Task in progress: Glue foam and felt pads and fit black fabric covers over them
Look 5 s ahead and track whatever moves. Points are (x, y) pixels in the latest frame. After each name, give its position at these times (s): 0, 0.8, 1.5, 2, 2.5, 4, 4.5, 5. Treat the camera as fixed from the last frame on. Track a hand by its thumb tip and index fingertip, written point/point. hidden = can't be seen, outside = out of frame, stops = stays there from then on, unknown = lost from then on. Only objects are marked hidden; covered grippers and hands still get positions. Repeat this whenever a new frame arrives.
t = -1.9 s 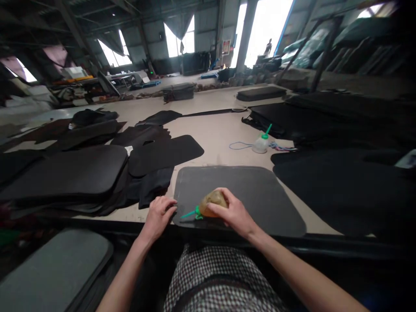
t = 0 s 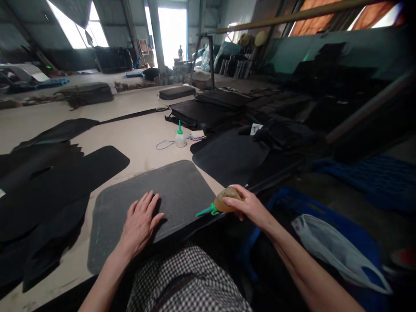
amber glue bottle with green nozzle: (226, 200) (219, 164) (230, 157) (173, 142) (166, 148) stops
black fabric strip: hidden hidden hidden hidden hidden (178, 200) (181, 192) (180, 193)
black fabric strip: hidden hidden hidden hidden hidden (203, 211) (197, 201) (193, 204)
left hand: (161, 215)/(159, 197) (160, 215)/(158, 198) (159, 216)/(156, 199) (52, 249)/(58, 233) (41, 244)/(39, 248) (162, 172)/(162, 177) (170, 163)/(168, 164) (170, 165)/(170, 167)
right hand: (227, 197)/(227, 191) (215, 161)/(221, 158) (229, 156)/(224, 152) (165, 144)/(166, 136) (164, 153)/(169, 144) (195, 211)/(190, 218) (190, 196)/(194, 192) (188, 203)/(193, 203)

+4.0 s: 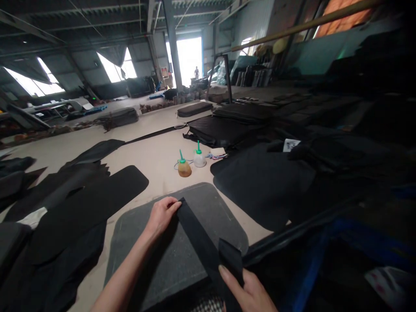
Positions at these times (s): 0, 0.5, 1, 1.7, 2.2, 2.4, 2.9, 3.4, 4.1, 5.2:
black fabric strip: (198, 238) (201, 225) stops
black fabric strip: (231, 264) (222, 246) (218, 250) (215, 254) (213, 257) (214, 261) (245, 285) (159, 304) (146, 251) (148, 250)
left hand: (180, 202)/(179, 207) (188, 189)/(186, 190) (188, 191)/(188, 193) (191, 200)/(190, 195) (191, 201)/(189, 197) (190, 201)/(188, 197) (187, 218)/(191, 210) (140, 257)/(138, 258) (142, 207)/(142, 209) (143, 208)/(143, 209)
right hand: (221, 265)/(215, 269) (214, 241)/(217, 230) (211, 249)/(218, 248) (214, 255)/(215, 247) (214, 261)/(213, 254) (214, 265)/(215, 260) (227, 273)/(224, 275) outside/(156, 298) (148, 282)/(146, 279) unknown

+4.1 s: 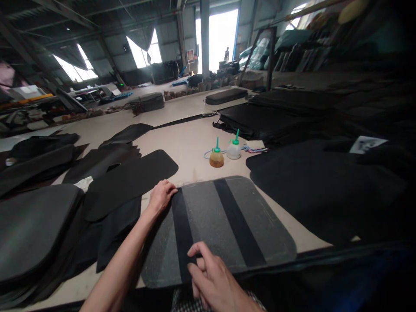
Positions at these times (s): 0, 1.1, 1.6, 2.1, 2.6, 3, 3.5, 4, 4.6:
left hand: (176, 190)/(176, 192) (177, 191)/(177, 192) (177, 190)/(176, 190) (176, 190)/(175, 191) (174, 197)/(177, 198) (174, 207)/(176, 201) (176, 205)/(176, 200) (176, 196)/(175, 196) (210, 218)/(210, 209)

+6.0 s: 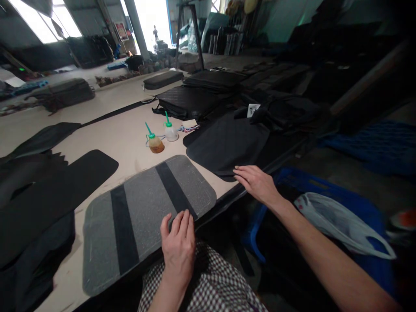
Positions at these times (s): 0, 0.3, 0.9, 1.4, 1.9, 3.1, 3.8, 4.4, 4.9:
black fabric cover with printed lettering: (228, 145) (228, 145) (228, 145) (228, 145) (228, 145) (233, 138) stops
left hand: (191, 226)/(194, 216) (192, 226)/(197, 218) (192, 224)/(195, 219) (194, 220)/(195, 222) (194, 220)/(197, 222) (191, 226)/(198, 218) (173, 218)/(178, 207) (185, 228)/(192, 219) (199, 216)/(198, 201)
right hand: (237, 176)/(234, 172) (237, 176)/(234, 171) (238, 176)/(234, 172) (238, 176)/(234, 172) (238, 176)/(234, 171) (247, 159)/(244, 163) (247, 164)/(245, 164) (243, 169)/(241, 170) (249, 172)/(247, 172)

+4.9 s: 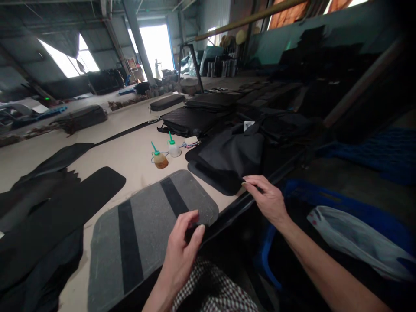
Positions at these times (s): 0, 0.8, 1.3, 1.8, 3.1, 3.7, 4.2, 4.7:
black fabric cover with printed lettering: (229, 156) (215, 182) (194, 197) (144, 221) (152, 231) (153, 227) stops
left hand: (199, 228)/(199, 214) (204, 217)/(203, 212) (139, 216)/(142, 210) (96, 242)/(92, 243) (101, 246)/(98, 241) (93, 260)/(85, 248) (94, 264)/(86, 252) (96, 263)/(84, 249)
right hand: (245, 185)/(243, 186) (236, 167)/(244, 163) (238, 158)/(236, 159) (195, 189)/(207, 191) (200, 198)/(207, 198) (199, 204)/(205, 197) stops

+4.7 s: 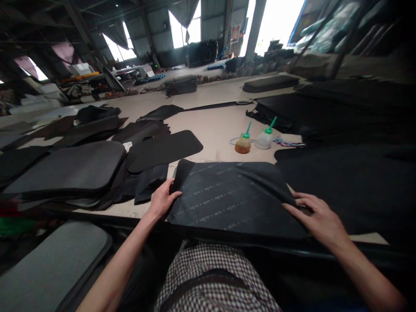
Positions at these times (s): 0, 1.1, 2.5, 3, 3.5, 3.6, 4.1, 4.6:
left hand: (179, 192)/(175, 179) (216, 182)/(213, 166) (192, 208)/(188, 191) unknown
right hand: (287, 207)/(295, 205) (246, 179)/(248, 165) (275, 202)/(278, 187) (308, 223)/(311, 212) (336, 237)/(329, 233) (334, 239)/(326, 249) (289, 247)/(270, 244) (315, 232)/(304, 225)

